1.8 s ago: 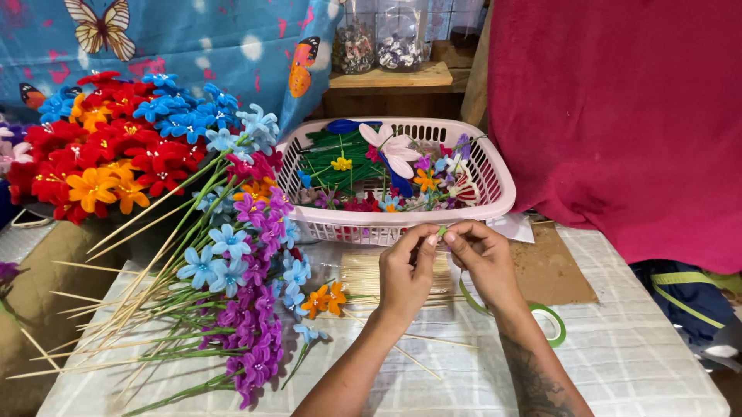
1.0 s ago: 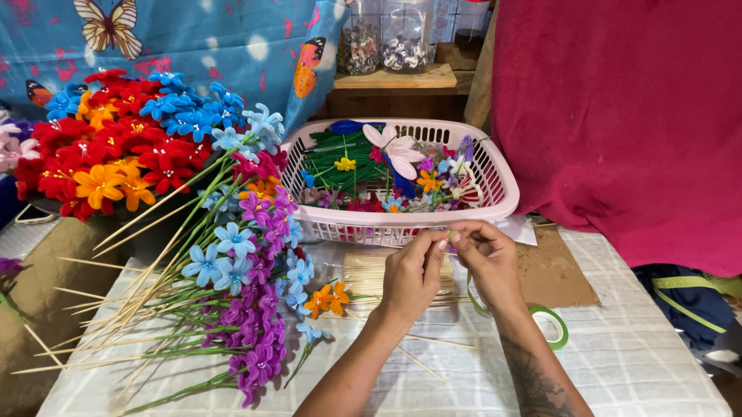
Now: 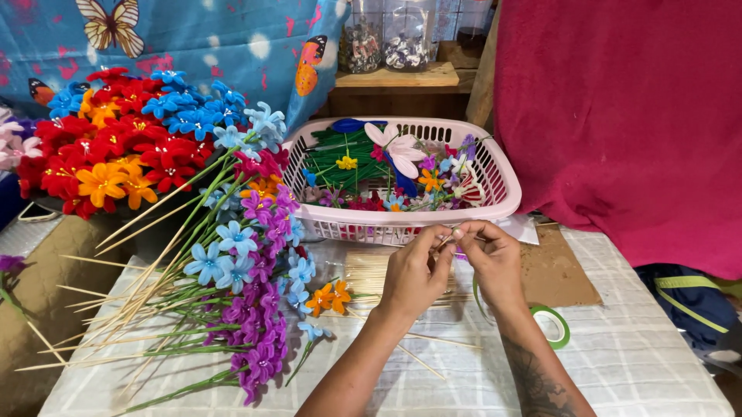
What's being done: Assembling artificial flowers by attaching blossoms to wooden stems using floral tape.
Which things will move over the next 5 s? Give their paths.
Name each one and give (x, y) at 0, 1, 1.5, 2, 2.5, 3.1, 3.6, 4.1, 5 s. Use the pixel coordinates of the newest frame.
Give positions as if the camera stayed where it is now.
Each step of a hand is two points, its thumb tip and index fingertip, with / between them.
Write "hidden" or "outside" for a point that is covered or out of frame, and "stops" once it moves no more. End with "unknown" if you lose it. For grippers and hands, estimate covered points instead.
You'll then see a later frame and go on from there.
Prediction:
left hand: (452, 247)/(450, 233) (441, 238)/(451, 229) (453, 247)/(453, 230) (442, 236)/(447, 227) (440, 235)/(447, 225) (451, 245)/(460, 230) (440, 241)/(456, 227) (446, 243)/(441, 222) (441, 232)/(441, 224)
right hand: (456, 230)/(457, 228) (453, 233)/(449, 219) (458, 232)/(457, 229) (453, 231)/(452, 230) (450, 231)/(446, 230) (447, 231)/(443, 219) (451, 232)/(449, 216) (452, 233)/(450, 229) (450, 236)/(449, 233)

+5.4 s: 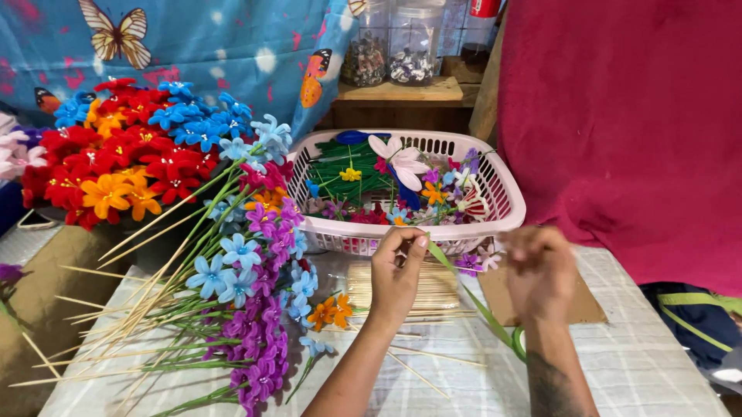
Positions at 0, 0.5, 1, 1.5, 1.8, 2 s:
green floral tape roll: (521, 343) (530, 340) (526, 322) (515, 317) (510, 313) (506, 303)
left hand: (423, 235)/(426, 236) (420, 233)/(423, 234) (455, 256)/(455, 252) (489, 331)/(483, 324) (483, 322)/(480, 326) (487, 310)/(482, 322)

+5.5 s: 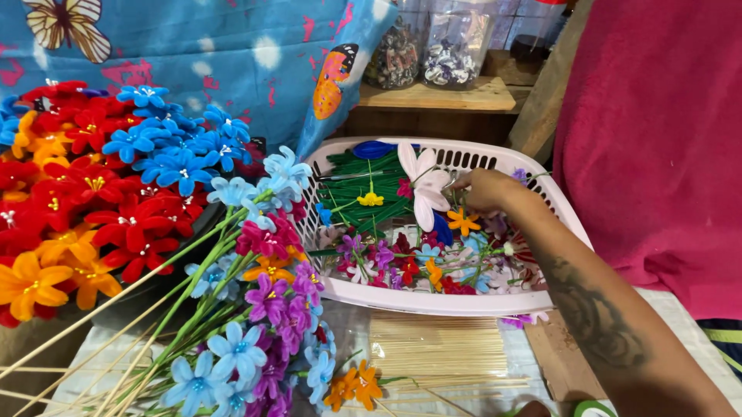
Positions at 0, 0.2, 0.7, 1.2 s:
small purple blossom with green stem: hidden hidden (499, 154) (557, 193)
right hand: (465, 199)/(455, 191) (464, 205)/(459, 198) (501, 125)/(501, 112) (564, 170)/(548, 168)

